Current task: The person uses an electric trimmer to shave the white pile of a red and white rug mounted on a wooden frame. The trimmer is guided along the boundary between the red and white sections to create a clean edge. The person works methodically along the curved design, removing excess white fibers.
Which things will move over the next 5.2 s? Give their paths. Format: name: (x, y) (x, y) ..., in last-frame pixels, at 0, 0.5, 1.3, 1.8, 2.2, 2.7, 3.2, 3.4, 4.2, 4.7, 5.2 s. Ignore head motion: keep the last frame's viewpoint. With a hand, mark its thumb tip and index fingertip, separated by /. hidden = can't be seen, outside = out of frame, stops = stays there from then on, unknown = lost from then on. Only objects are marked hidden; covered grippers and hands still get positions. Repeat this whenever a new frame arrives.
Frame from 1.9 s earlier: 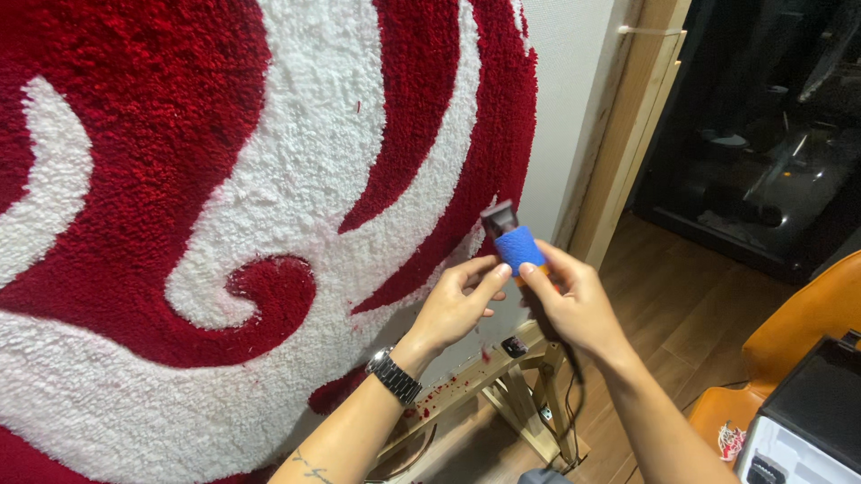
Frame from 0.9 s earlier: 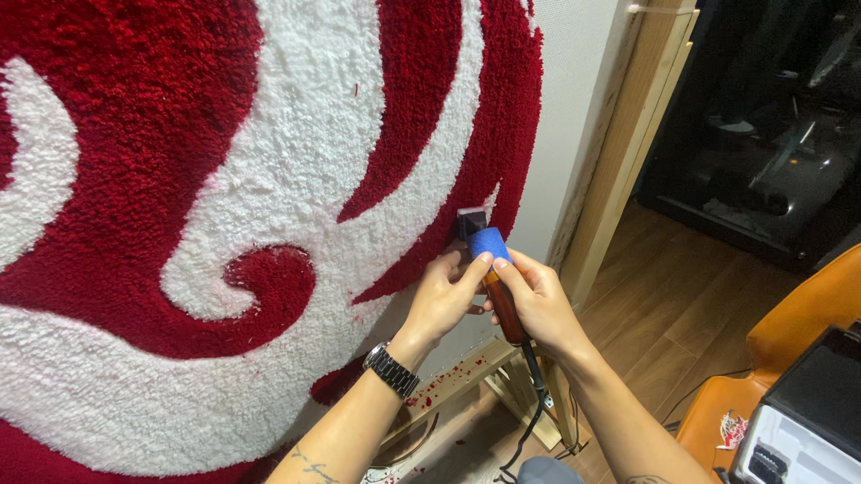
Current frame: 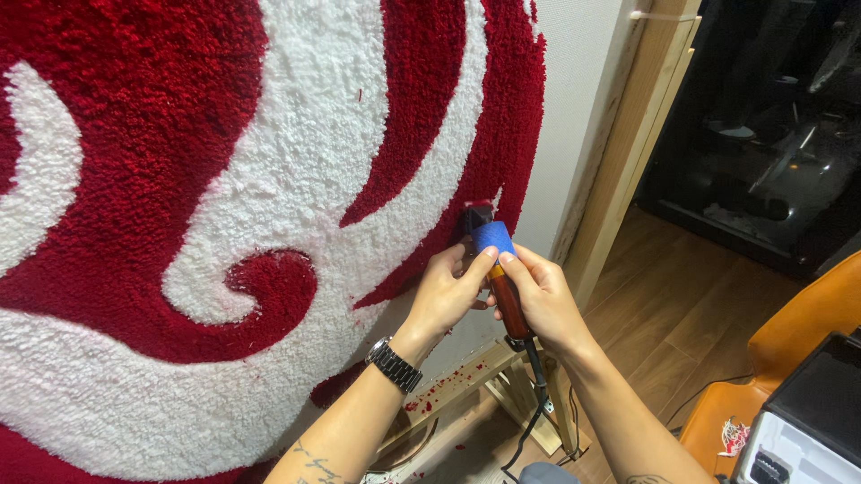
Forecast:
electric trimmer with blue grip tape: (499, 265) (501, 258) (506, 244) (508, 235) (512, 229) (527, 218) (568, 232) (544, 252) (504, 263) (505, 256) (509, 249)
left hand: (503, 249)/(498, 258) (499, 243)/(493, 250) (505, 229)/(500, 236) (506, 218)/(499, 226) (509, 211)/(503, 218) (520, 226)/(505, 232) (531, 273)/(526, 267) (527, 255)/(517, 248) (500, 247)/(496, 254) (500, 241)/(494, 249) (503, 235)/(496, 242)
right hand: (502, 257)/(486, 248) (507, 251)/(491, 240) (510, 235)/(492, 227) (513, 227)/(496, 219) (518, 220)/(500, 213) (531, 209)/(517, 196) (554, 250)/(560, 198) (545, 251)/(534, 227) (511, 254)/(491, 242) (512, 248)/(494, 235) (517, 241)/(496, 230)

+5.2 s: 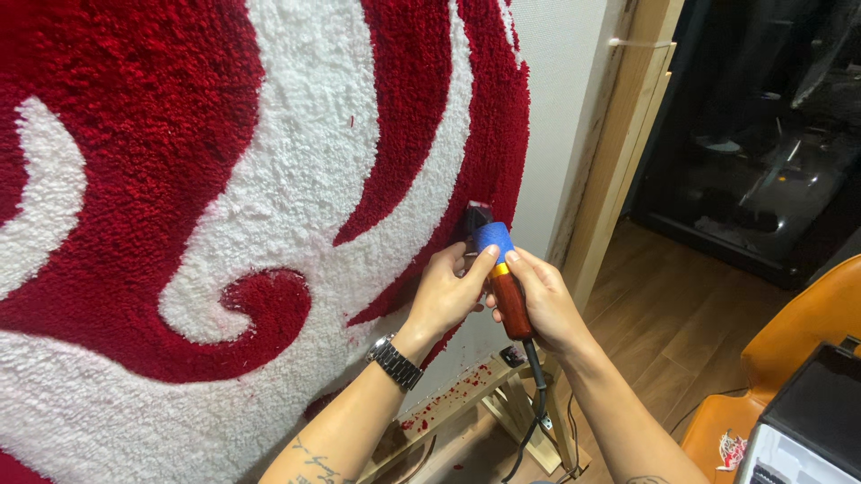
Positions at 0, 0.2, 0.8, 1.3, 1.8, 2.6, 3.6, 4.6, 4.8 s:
electric trimmer with blue grip tape: (500, 265) (501, 261) (506, 251) (511, 239) (520, 224) (525, 264) (535, 241) (539, 215) (555, 226)
left hand: (494, 251)/(488, 258) (491, 247)/(483, 250) (496, 237)/(488, 243) (506, 225)/(490, 233) (515, 220)/(508, 223) (515, 256)/(495, 242) (536, 252)/(518, 205) (533, 235)/(522, 204) (525, 255)/(525, 259)
right hand: (508, 257)/(488, 247) (509, 254)/(489, 242) (514, 244)/(493, 235) (518, 232)/(498, 224) (527, 218)/(510, 207) (528, 256)/(518, 238) (537, 231)/(522, 216) (545, 205)/(530, 185) (546, 234)/(545, 194)

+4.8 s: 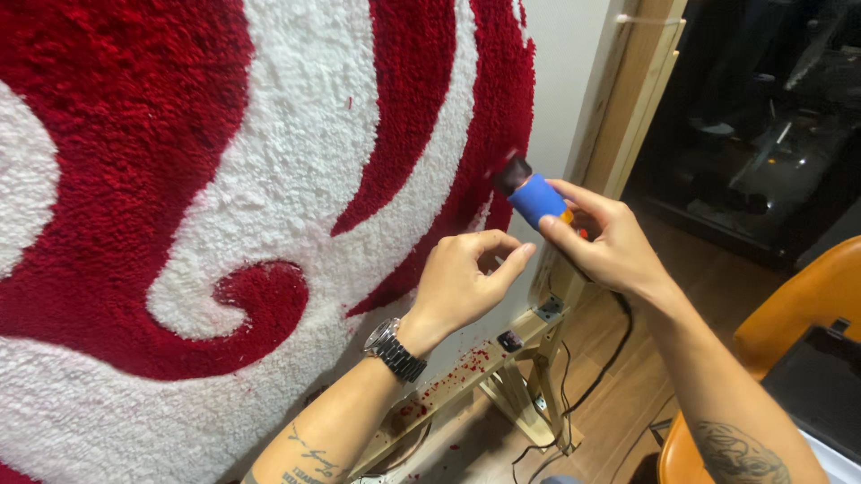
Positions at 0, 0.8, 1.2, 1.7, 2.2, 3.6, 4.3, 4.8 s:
electric trimmer with blue grip tape: (556, 216) (558, 233) (544, 242) (529, 262) (520, 256) (520, 250) (518, 238) (522, 230)
left hand: (526, 249)/(526, 252) (559, 276)/(556, 233) (536, 261)/(539, 216) (524, 277)/(525, 239) (512, 271)/(513, 233) (515, 267)/(517, 227) (512, 251)/(514, 212) (517, 244)/(519, 203)
right hand: (547, 225)/(546, 183) (555, 241)/(543, 205) (546, 239)/(527, 213) (526, 257)/(514, 226) (517, 250)/(506, 219) (518, 250)/(505, 219) (516, 238)/(505, 206) (519, 228)/(507, 198)

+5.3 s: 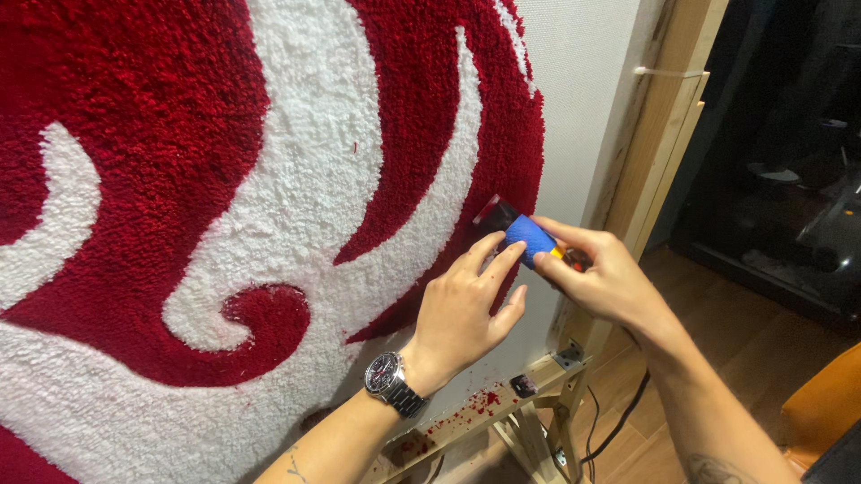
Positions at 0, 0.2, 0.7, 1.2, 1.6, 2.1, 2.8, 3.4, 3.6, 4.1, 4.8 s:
electric trimmer with blue grip tape: (549, 250) (554, 239) (550, 232) (544, 230) (539, 229) (547, 234) (538, 229) (533, 226) (534, 231) (523, 262) (522, 241)
left hand: (520, 288)/(523, 242) (525, 289)/(526, 237) (524, 288)/(522, 231) (519, 285)/(517, 229) (515, 284)/(513, 227) (522, 288)/(519, 232) (515, 281)/(509, 226) (511, 279)/(504, 220) (512, 279)/(507, 221) (520, 291)/(516, 235) (521, 276)/(512, 211)
right hand: (538, 261)/(533, 220) (534, 249)/(525, 211) (530, 242)/(519, 201) (525, 240)/(513, 200) (524, 238)/(513, 195) (531, 243)/(520, 204) (523, 239)/(513, 199) (517, 233)/(507, 190) (521, 237)/(511, 195) (526, 255)/(513, 224) (521, 234)/(510, 200)

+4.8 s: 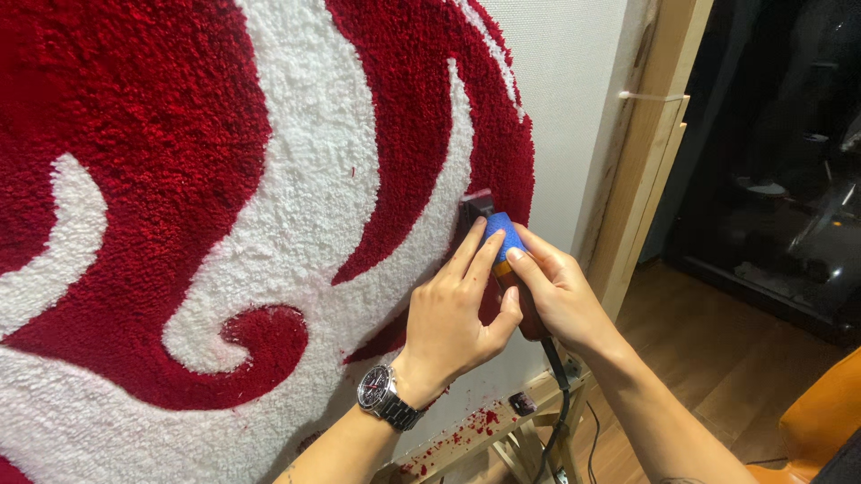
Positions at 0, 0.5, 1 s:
electric trimmer with blue grip tape: (513, 259) (513, 257) (544, 260)
right hand: (511, 253)/(501, 220) (511, 253)/(501, 219) (530, 259)/(530, 219)

